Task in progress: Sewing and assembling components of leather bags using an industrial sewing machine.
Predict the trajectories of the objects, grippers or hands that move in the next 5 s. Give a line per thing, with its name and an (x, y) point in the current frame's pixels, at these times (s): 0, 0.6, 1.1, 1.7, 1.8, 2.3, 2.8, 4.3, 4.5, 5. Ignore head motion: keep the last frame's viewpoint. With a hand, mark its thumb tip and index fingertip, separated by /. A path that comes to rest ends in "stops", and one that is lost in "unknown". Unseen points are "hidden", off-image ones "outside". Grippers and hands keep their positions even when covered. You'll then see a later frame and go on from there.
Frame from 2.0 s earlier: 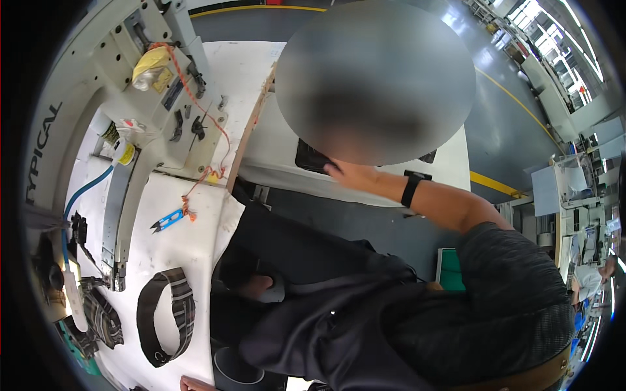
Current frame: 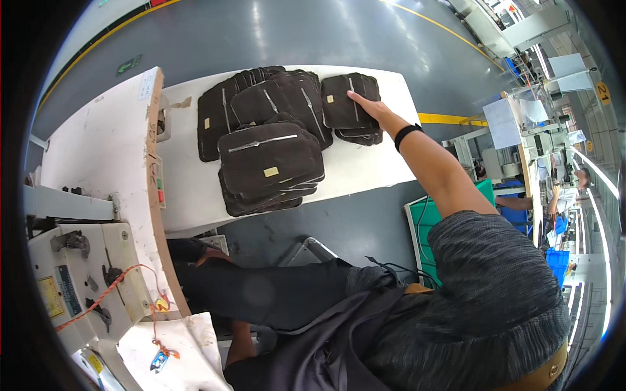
bunch of dark zippered bag panels: (350, 103) (354, 108) (358, 103) (350, 108) (351, 108) (350, 99) (327, 104) (268, 149) (268, 145) (268, 151)
right hand: (350, 95)/(367, 106) (357, 94)/(360, 98) (365, 87)/(364, 89) (355, 98)/(365, 103) (355, 99)/(364, 105) (355, 90)/(351, 87) (329, 98)/(333, 86) (265, 146)/(236, 122) (264, 138)/(232, 119) (286, 177)/(268, 164)

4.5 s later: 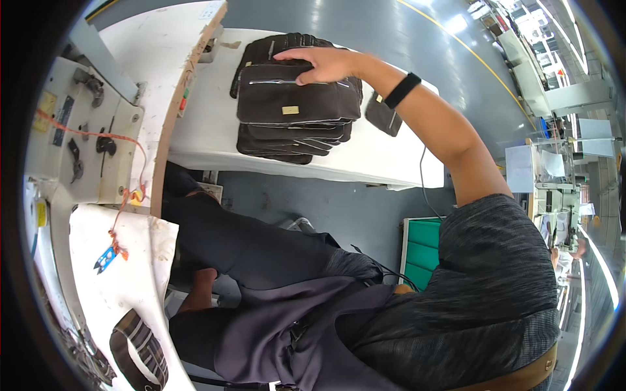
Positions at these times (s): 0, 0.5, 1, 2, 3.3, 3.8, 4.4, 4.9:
dark bag panel with plaid reverse: (383, 114) (383, 114) (383, 114) outside (259, 1) (216, 385) outside outside
right hand: (297, 86)/(275, 62) (306, 125)/(294, 108) (317, 131)/(318, 110) outside outside (166, 372)/(179, 359) (199, 386)/(189, 385) outside

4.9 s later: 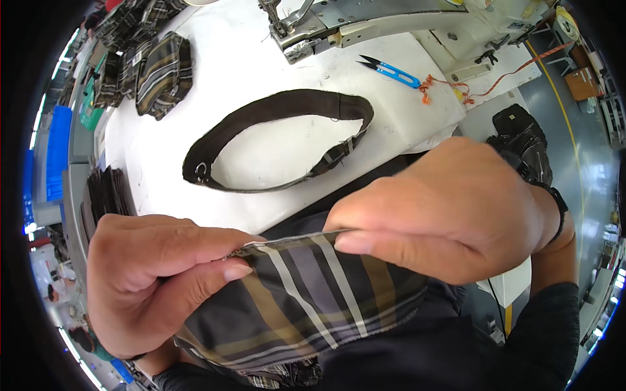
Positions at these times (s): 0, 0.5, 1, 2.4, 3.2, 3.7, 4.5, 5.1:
black and plaid zippered fabric loop: (278, 141) (278, 141) (284, 149) (306, 150) (306, 178) (308, 183) (314, 153) (333, 150)
dark bag panel with plaid reverse: (303, 298) (287, 189) (288, 214) (318, 212) (320, 217) (326, 219) (311, 212) (300, 220)
left hand: (240, 267)/(241, 241) (259, 157)/(259, 148) (255, 179)/(249, 176) (251, 183)/(249, 171) (254, 211)/(258, 191) (259, 212)/(264, 195) (256, 189)/(262, 174) (265, 171)/(266, 160)
right hand: (366, 240)/(362, 224) (325, 143)/(326, 138) (323, 158)/(327, 152) (345, 167)/(351, 154) (364, 192)/(374, 186) (364, 186)/(364, 178) (350, 158)/(362, 150) (293, 166)/(312, 167)

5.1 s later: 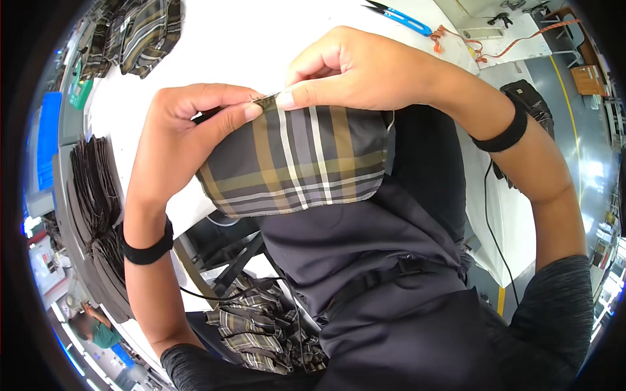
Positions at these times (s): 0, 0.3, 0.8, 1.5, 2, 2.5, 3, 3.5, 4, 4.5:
black and plaid zippered fabric loop: (337, 81) (351, 77) (377, 69) (343, 64) (319, 57) (318, 64) (302, 38) (295, 7) (291, 31) (280, 23)
dark bag panel with plaid reverse: (293, 158) (289, 141) (272, 35) (266, 36) (298, 14) outside outside outside outside outside
left hand: (253, 111)/(255, 100) (237, 89)/(235, 85) outside outside (259, 72)/outside (286, 49)/(305, 8) (282, 28)/outside outside outside outside
right hand: (287, 104)/(309, 108) (297, 87)/(307, 90) outside/(295, 4) outside (337, 19)/(314, 14) (330, 43)/(301, 17) (313, 27)/outside (320, 35)/(308, 1) (279, 16)/(267, 1) (282, 3)/(284, 4)

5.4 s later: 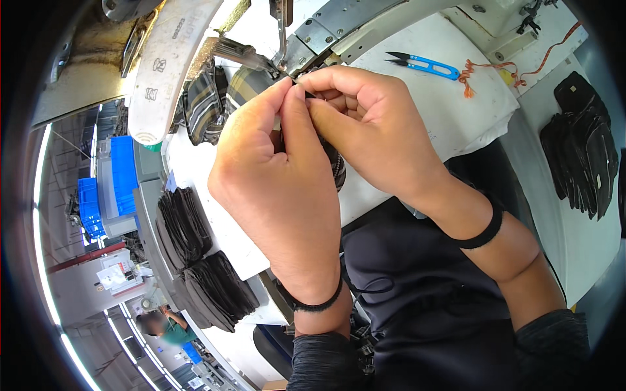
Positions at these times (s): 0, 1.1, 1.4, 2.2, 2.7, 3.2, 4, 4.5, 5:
black and plaid zippered fabric loop: (331, 156) (310, 171) (303, 172) (341, 176) (319, 145) (309, 146) (287, 174) (304, 170) (343, 181)
dark bag panel with plaid reverse: (249, 93) (261, 105) (254, 104) (265, 115) (249, 94) (252, 77) (249, 75) (244, 77) (246, 94)
left hand: (295, 90)/(282, 81) (262, 132)/(266, 113) (255, 133)/(266, 115) (316, 146)/(306, 128) (289, 112)/(282, 93) (282, 110)/(276, 92) (251, 117)/(266, 91) (265, 106)/(272, 86) (285, 107)/(279, 88)
right hand: (307, 110)/(302, 100) (335, 156)/(319, 147) (330, 157)/(312, 147) (340, 146)/(318, 130) (320, 117)/(299, 96) (312, 114)/(301, 96) (293, 116)/(298, 109) (300, 117)/(309, 128) (313, 125)/(333, 138)

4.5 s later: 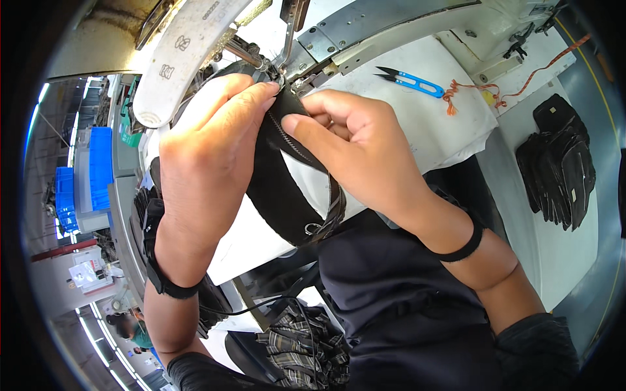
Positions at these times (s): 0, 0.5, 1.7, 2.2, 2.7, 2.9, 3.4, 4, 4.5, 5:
black and plaid zippered fabric loop: (293, 174) (331, 186) (344, 188) (313, 155) (295, 147) (290, 136) (296, 146) (281, 133) (273, 127) (270, 143)
dark bag panel with plaid reverse: (245, 76) (245, 93) (259, 121) (246, 102) (245, 87) (247, 82) (258, 88) (249, 77) stops
left hand: (261, 107)/(271, 88) (283, 110)/(279, 91) (320, 175)/(319, 144) (292, 130)/(284, 99) (281, 113)/(277, 88) (276, 122)/(273, 93) (271, 125)/(280, 100) (263, 103)/(267, 89) (237, 121)/(266, 90) (238, 113)/(264, 88)
right hand: (293, 121)/(301, 133) (306, 130)/(323, 145) (343, 167)/(324, 141) (317, 117)/(300, 100) (300, 110)/(299, 109) (296, 118)/(299, 106) (309, 135)/(300, 108) (295, 113)/(300, 106) (295, 122)/(303, 106) (289, 117)/(299, 115)

